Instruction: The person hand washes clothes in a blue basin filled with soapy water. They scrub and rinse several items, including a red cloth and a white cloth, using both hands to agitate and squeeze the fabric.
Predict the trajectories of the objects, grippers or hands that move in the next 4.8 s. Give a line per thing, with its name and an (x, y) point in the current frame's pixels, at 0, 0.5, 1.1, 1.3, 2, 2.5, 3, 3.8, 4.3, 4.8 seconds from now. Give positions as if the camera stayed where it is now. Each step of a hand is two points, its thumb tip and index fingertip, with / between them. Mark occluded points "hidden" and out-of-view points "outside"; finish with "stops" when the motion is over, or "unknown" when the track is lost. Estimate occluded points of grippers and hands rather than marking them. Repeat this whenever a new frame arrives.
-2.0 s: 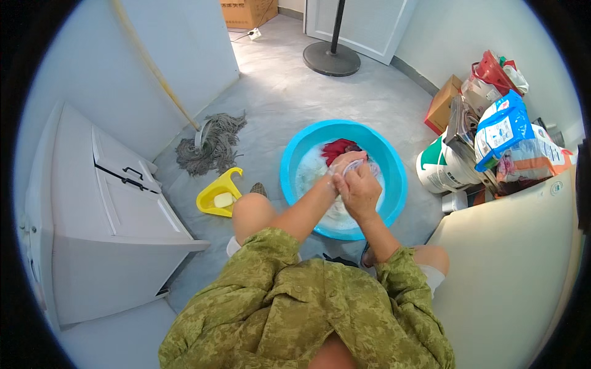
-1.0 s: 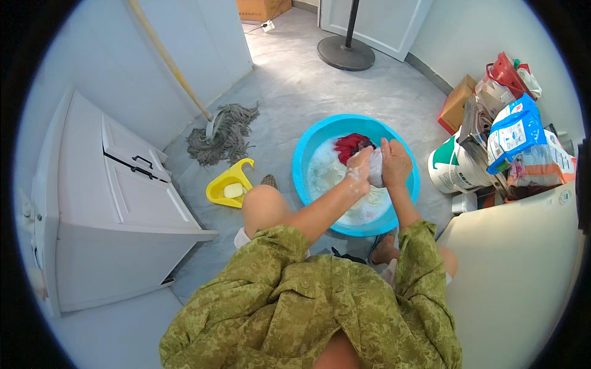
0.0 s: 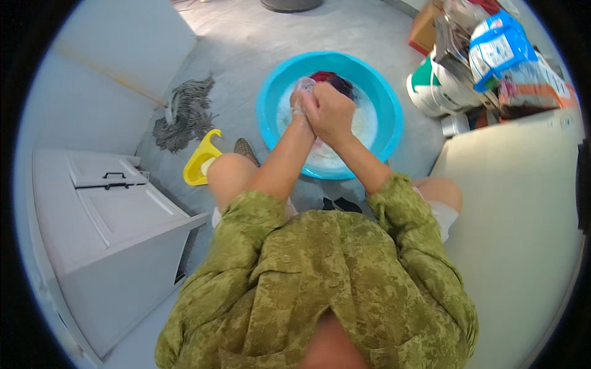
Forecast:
pale lavender garment: (307, 87) (301, 121) (300, 109) (304, 107) (339, 86) (339, 89) (340, 92) (335, 94) (335, 100) (342, 89)
left hand: (306, 79)/(315, 81) (286, 106)/(301, 104) (284, 99)/(298, 95) (292, 99)/(305, 94) (318, 80)/(331, 83) (308, 70)/(316, 75) (323, 68)/(333, 72) (315, 73)/(329, 76) (324, 74)/(330, 76) (352, 83)/(357, 79)
right hand: (302, 93)/(316, 100) (330, 112)/(330, 122) (362, 104)/(355, 104) (338, 85)/(331, 89) (319, 84)/(322, 87) (320, 74)/(329, 82) (345, 59)/(354, 73) (346, 77)/(345, 81) (336, 77)/(345, 86) (345, 67)/(340, 61)

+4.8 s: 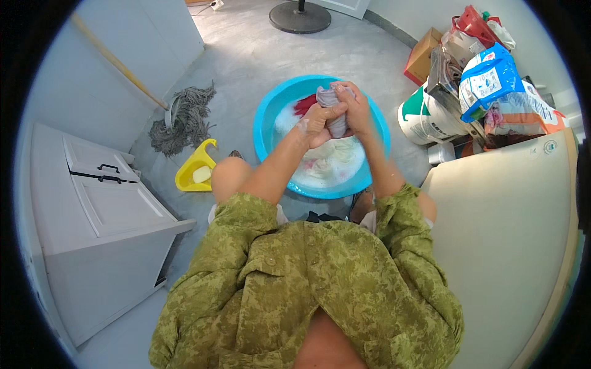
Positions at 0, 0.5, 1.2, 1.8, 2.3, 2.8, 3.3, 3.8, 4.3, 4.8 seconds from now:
pale lavender garment: (333, 109) (341, 124) (329, 110) (296, 144) (344, 131) (332, 118) (337, 128) (320, 128) (336, 128) (326, 121)
left hand: (343, 104)/(348, 101) (351, 130)/(354, 130) (339, 126)/(330, 122) (291, 132)/(288, 132) (342, 128)/(340, 122) (329, 117)/(332, 120) (330, 123)/(328, 124) (328, 114)/(331, 118) (329, 116)/(334, 118) (323, 115)/(325, 117)
right hand: (338, 88)/(334, 83) (333, 95)/(333, 100) (326, 87)/(324, 97) (301, 129)/(301, 131) (346, 133)/(353, 134) (329, 117)/(333, 120) (341, 125)/(346, 130) (321, 117)/(326, 121) (337, 114)/(341, 120) (330, 120)/(334, 122)

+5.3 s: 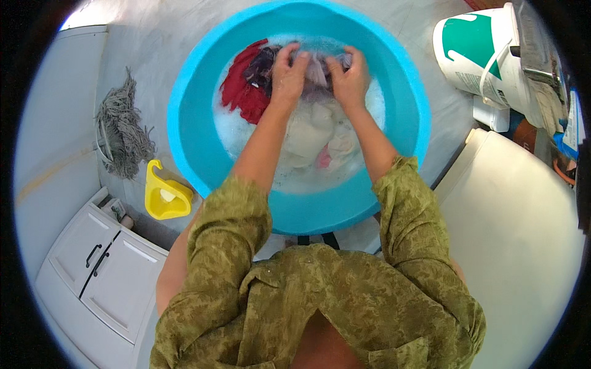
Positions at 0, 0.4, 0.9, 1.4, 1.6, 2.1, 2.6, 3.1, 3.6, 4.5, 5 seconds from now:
pale lavender garment: (318, 74) (292, 75) (314, 71) (284, 67) (320, 76) (314, 81) stops
pink garment: (324, 160) (324, 160) (324, 160) (324, 160) (324, 160) (324, 160) (343, 152) (348, 122) (313, 137) (318, 118) (267, 155)
white garment: (310, 133) (310, 133) (310, 133) (310, 133) (310, 133) (325, 128) (312, 138) (312, 128) (283, 132) (295, 158) (295, 158)
left hand: (304, 60)/(302, 52) (287, 57)/(301, 58) (310, 75)/(304, 63) (291, 66)/(300, 66) (311, 61)/(301, 47) (321, 115)/(314, 93) (296, 124)/(292, 106) (316, 133)/(310, 122) (319, 149)/(323, 140) (320, 151)/(318, 139) (294, 101)/(319, 108)
right hand: (323, 63)/(336, 52) (294, 81)/(300, 82) (323, 68)/(334, 59) (286, 79)/(298, 79) (331, 64)/(344, 57) (356, 95)/(363, 86) (355, 109)/(350, 109) (373, 88)/(375, 87) (355, 78)/(354, 81) (353, 91)/(361, 89) (260, 144)/(269, 135)

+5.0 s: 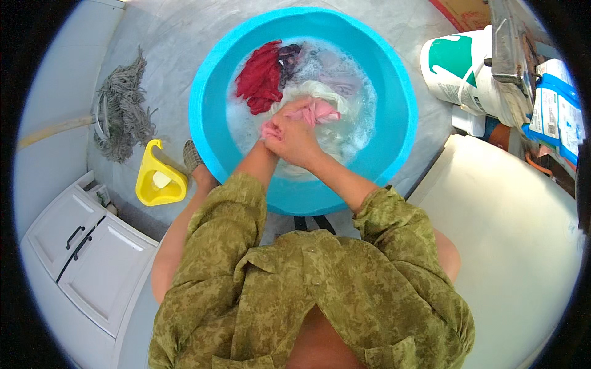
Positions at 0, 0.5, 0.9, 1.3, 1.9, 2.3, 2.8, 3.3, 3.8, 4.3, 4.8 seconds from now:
pink garment: (307, 116) (343, 115) (300, 121) (327, 124) (323, 140) (347, 165) (335, 234) (346, 210) (342, 213) (355, 239) (369, 221)
left hand: (305, 94)/(325, 103) (321, 118)/(320, 118) (314, 112)/(321, 118) (311, 111)/(311, 115) (321, 95)/(332, 102) (319, 72)/(353, 80) (349, 147)/(342, 124) (337, 140)/(336, 110) (323, 108)/(339, 94) (297, 98)/(350, 100) (343, 138)/(330, 107)
right hand: (275, 125)/(282, 119) (340, 111)/(352, 102) (296, 121)/(302, 116) (336, 112)/(345, 113) (324, 92)/(324, 98) (360, 99)/(351, 86) (354, 146)/(349, 115) (376, 121)/(353, 101) (368, 146)/(364, 118) (404, 141)/(385, 145) (421, 129)/(397, 124)

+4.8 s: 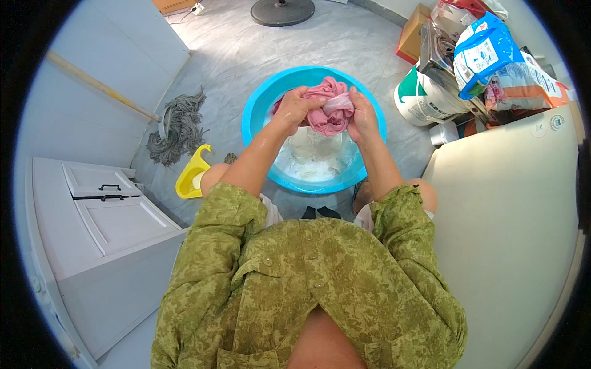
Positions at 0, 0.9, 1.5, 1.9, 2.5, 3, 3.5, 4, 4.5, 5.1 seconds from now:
left hand: (321, 95)/(318, 94) (332, 105)/(334, 100) (312, 88)/(317, 84) (300, 80)/(315, 78) (323, 93)/(333, 96) (324, 99)/(319, 91) (319, 91)/(326, 92) (320, 94)/(320, 88) (313, 83)/(321, 84) (314, 85)/(334, 93)
right hand: (355, 88)/(344, 89) (351, 86)/(343, 91) (346, 89)/(342, 96) (353, 88)/(349, 84) (330, 101)/(330, 86) (339, 94)/(340, 98) (349, 86)/(342, 83) (334, 105)/(338, 84) (343, 88)/(343, 87) (339, 88)/(331, 91)

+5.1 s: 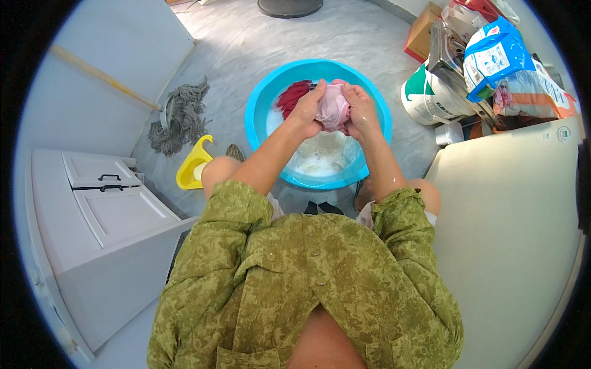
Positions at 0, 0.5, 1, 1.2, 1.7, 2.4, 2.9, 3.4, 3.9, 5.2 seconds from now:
pink garment: (333, 106) (326, 103) (329, 118) (327, 134) (312, 138) (301, 137) (299, 130) (330, 102) hidden (320, 84)
white soap bar: (199, 172) (199, 172) (199, 172) (199, 172) (206, 168) (206, 170) (194, 139) (307, 77) (338, 97) (327, 90)
left hand: (321, 79)/(342, 88) (312, 73)/(321, 79) (179, 71)/(185, 69) (189, 146)/(192, 145) (209, 173)/(202, 167) (205, 174)/(204, 170) (190, 142)/(193, 136) (311, 65)/(322, 60) (318, 73)/(343, 79) (321, 84)/(333, 84)
right hand: (346, 83)/(339, 86) (339, 86)/(328, 88) (338, 100)/(328, 100) (336, 117)/(327, 119) (318, 119)/(313, 122) (308, 118)/(302, 121) (307, 111)/(300, 116) (339, 60)/(327, 64) (323, 99)/(343, 70) (319, 86)/(333, 66)

